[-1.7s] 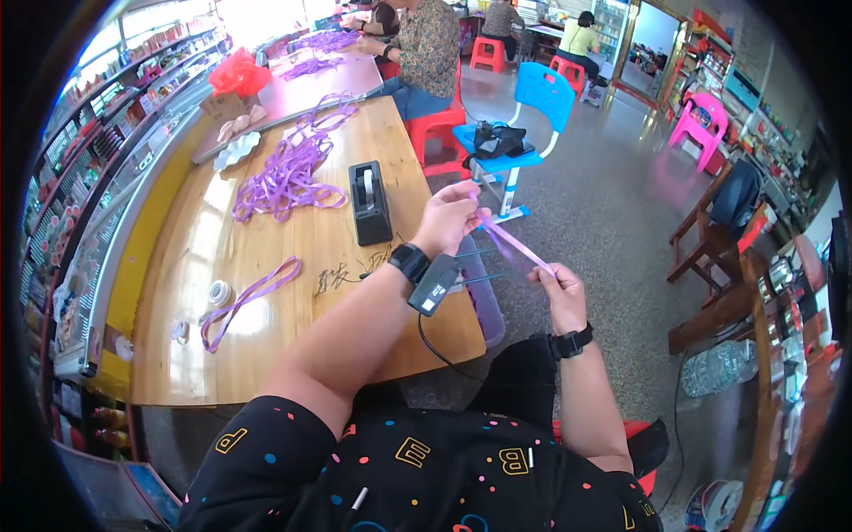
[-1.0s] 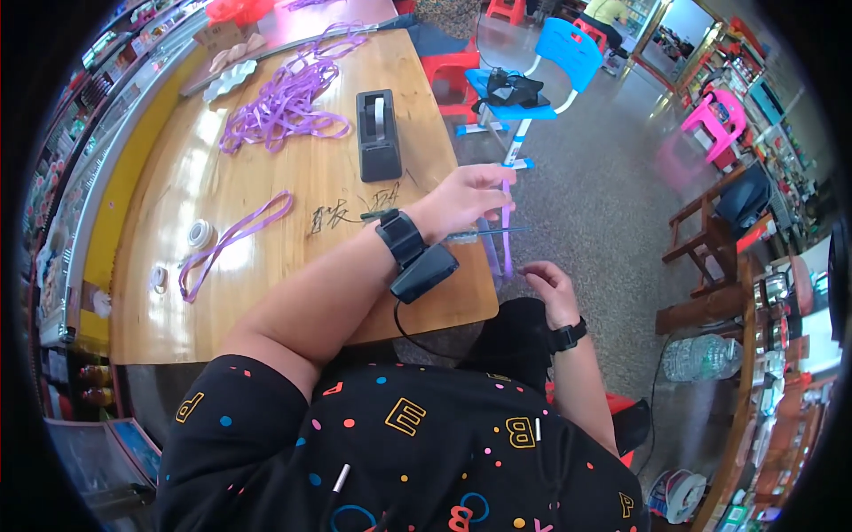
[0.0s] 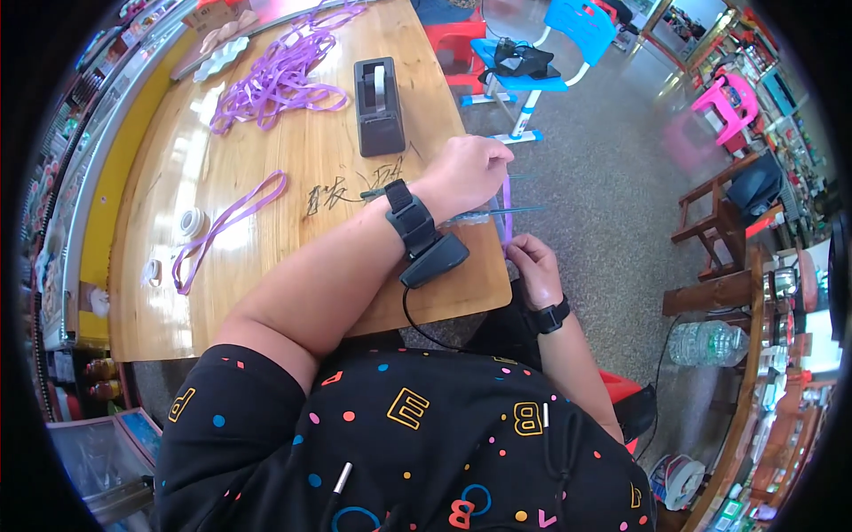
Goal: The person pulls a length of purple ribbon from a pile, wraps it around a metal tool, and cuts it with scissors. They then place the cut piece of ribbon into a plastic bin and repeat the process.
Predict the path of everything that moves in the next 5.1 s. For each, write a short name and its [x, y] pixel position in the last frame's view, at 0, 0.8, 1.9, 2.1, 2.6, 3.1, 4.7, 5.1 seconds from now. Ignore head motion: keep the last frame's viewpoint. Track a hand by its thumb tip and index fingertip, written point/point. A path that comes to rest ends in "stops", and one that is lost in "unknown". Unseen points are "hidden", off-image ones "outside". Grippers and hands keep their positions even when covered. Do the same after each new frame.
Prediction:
purple ribbon loop: [507, 213] [507, 215] [503, 209] [503, 195] [501, 195] [502, 196] [547, 215] [558, 221]
left hand: [500, 160]/[505, 158] [494, 179]/[514, 167] [496, 176]/[509, 172] [496, 176]/[510, 172] [488, 176]/[510, 172] [487, 178]/[512, 170] [510, 211]/[530, 199] [520, 219]/[524, 211]
right hand: [507, 250]/[503, 252] [505, 270]/[502, 273] [512, 244]/[515, 230] [504, 213]/[512, 187] [495, 213]/[486, 202] [508, 211]/[491, 213] [579, 218]/[562, 243] [590, 225]/[575, 254]

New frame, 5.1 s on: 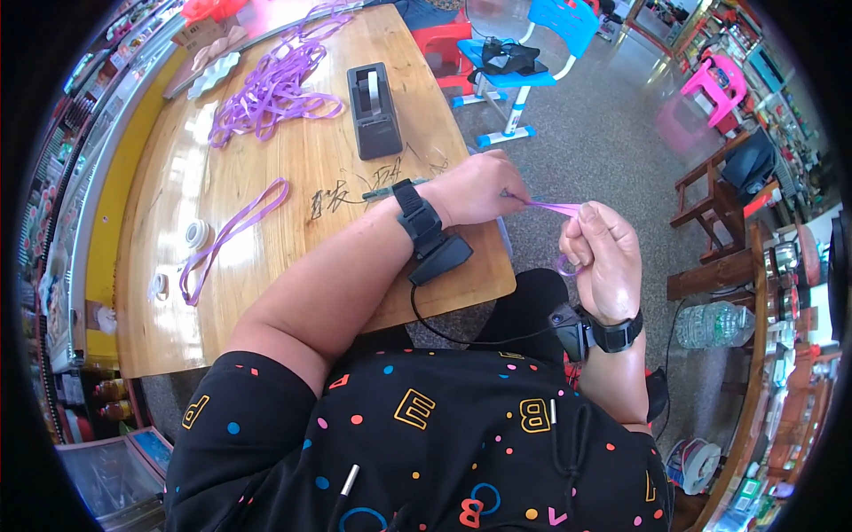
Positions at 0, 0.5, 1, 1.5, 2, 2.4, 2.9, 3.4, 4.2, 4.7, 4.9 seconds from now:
purple ribbon loop: [556, 207] [605, 198] [607, 207] [609, 210] [604, 214] [595, 161] [525, 162] [537, 160] [534, 152] [550, 166] [559, 169]
left hand: [519, 209]/[522, 202] [523, 206]/[523, 199] [524, 204]/[522, 199] [522, 201]/[519, 197] [528, 205]/[527, 200] [537, 188]/[534, 182] [534, 137]/[535, 138] [537, 132]/[543, 128] [538, 120]/[549, 111] [551, 134]/[561, 132] [555, 142]/[565, 140]
right hand: [586, 207]/[574, 237] [650, 196]/[644, 201] [650, 193]/[668, 176] [680, 221]/[700, 180] [669, 212]/[683, 159] [653, 179]/[658, 120] [536, 188]/[532, 176] [542, 158]/[535, 154] [549, 138]/[540, 139] [554, 149]/[546, 152] [559, 164]/[551, 164]

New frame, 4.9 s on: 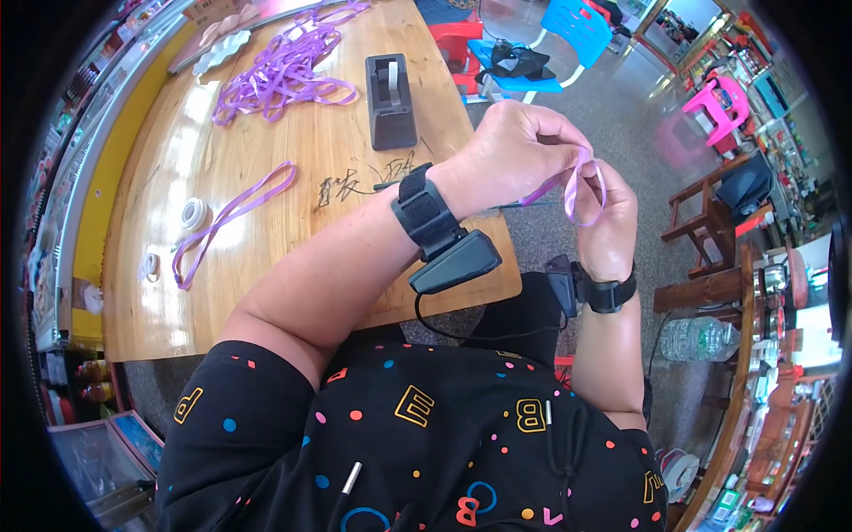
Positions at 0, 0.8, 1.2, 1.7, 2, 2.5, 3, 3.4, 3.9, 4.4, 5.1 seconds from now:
purple ribbon loop: [575, 180] [609, 174] [612, 168] [623, 173] [624, 163] [622, 183] [548, 158] [539, 122] [530, 136] [499, 131] [515, 190]
left hand: [574, 153]/[583, 152] [534, 214]/[538, 204] [546, 211]/[536, 206] [557, 211]/[552, 211] [556, 206]/[549, 214] [567, 217]/[558, 221] [562, 176]/[554, 200] [558, 145]/[560, 168] [528, 123]/[529, 137] [514, 163]/[512, 162] [506, 173]/[505, 175]
right hand: [576, 175]/[568, 173] [600, 183]/[592, 180] [637, 166]/[633, 162] [674, 165]/[673, 160] [680, 169]/[688, 155] [685, 170]/[691, 142] [570, 192]/[559, 191] [533, 196]/[531, 183] [528, 153]/[525, 152] [506, 153]/[502, 154] [531, 153]/[527, 156]

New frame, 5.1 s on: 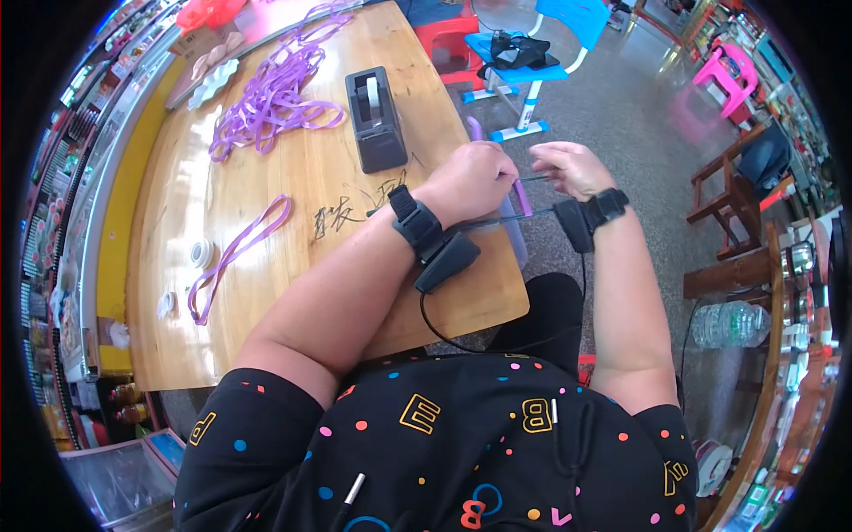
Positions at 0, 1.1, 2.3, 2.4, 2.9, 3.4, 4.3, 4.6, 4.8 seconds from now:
purple ribbon loop: [520, 196] [523, 197] [528, 210] [529, 214] [538, 233] [547, 249] [579, 223] [574, 232] [583, 213]
left hand: [508, 178]/[509, 180] [510, 176]/[511, 177] [513, 182]/[522, 177] [519, 196]/[530, 187] [521, 221]/[548, 207] [525, 236]/[538, 229] [542, 227]/[544, 220] [550, 225]/[549, 219] [551, 225]/[554, 221]
right hand: [536, 151]/[532, 154] [513, 192]/[499, 185] [535, 232]/[523, 251] [535, 235]/[523, 253] [541, 254]/[530, 260] [542, 264]/[547, 284] [573, 274]/[577, 261] [566, 252]/[569, 235] [565, 240]/[573, 218]

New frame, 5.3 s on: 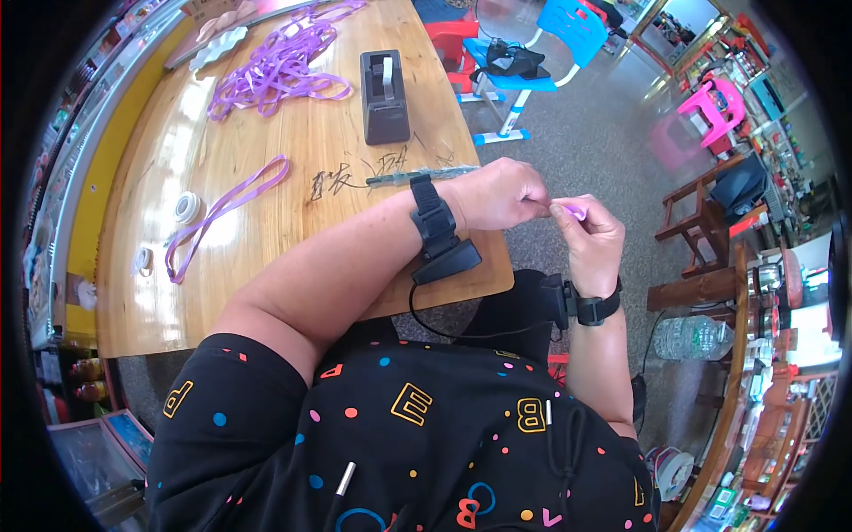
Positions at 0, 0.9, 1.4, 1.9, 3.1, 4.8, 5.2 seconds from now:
purple ribbon loop: [574, 210] [515, 167] [503, 176] [498, 187] [504, 192] hidden hidden
left hand: [539, 214]/[537, 211] [520, 145]/[512, 148] [503, 152]/[495, 150] [486, 156]/[487, 155] [515, 168]/[497, 162] [516, 207]/[514, 204] [530, 208]/[537, 200]
right hand: [553, 210]/[555, 206] [579, 185]/[573, 178] [516, 200]/[512, 189] [499, 177]/[495, 160] [504, 209]/[497, 212] [548, 172]/[539, 175] [453, 104]/[447, 109]

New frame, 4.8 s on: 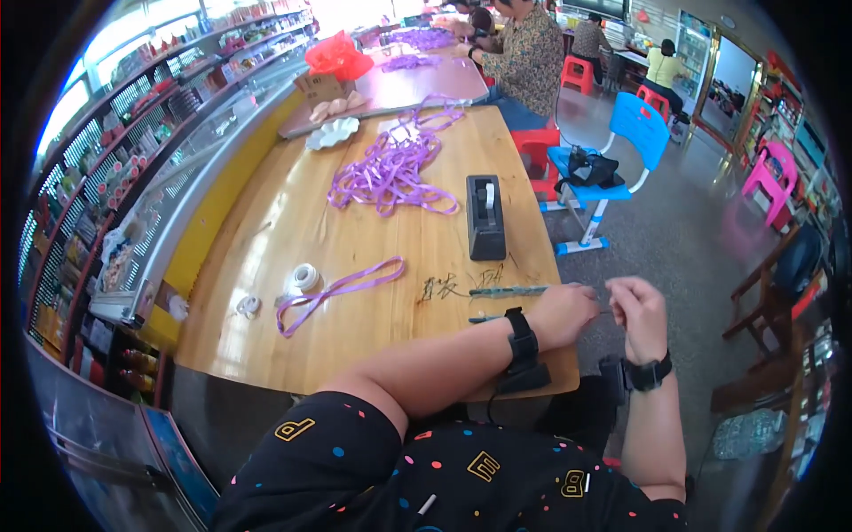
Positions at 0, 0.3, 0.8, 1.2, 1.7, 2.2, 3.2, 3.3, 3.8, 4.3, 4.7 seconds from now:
purple ribbon loop: hidden hidden hidden hidden hidden [583, 294] [581, 302] stops
small piece of clear tape: hidden hidden hidden [503, 252] [528, 232] [587, 285] [615, 271] [623, 287] hidden hidden hidden
left hand: [587, 320]/[585, 317] [597, 321]/[604, 313] [600, 307]/[608, 303] [597, 296]/[605, 293] [601, 312]/[607, 311] [578, 332]/[578, 327] stops
right hand: [613, 290]/[606, 292] [539, 232]/[534, 235] [502, 215]/[504, 217] [502, 246]/[508, 248] [532, 238]/[533, 239] [590, 283]/[582, 281] [615, 274]/[616, 284] [622, 289]/[618, 300] [565, 306]/[554, 312] [579, 298]/[569, 306] [598, 298]/[581, 306]

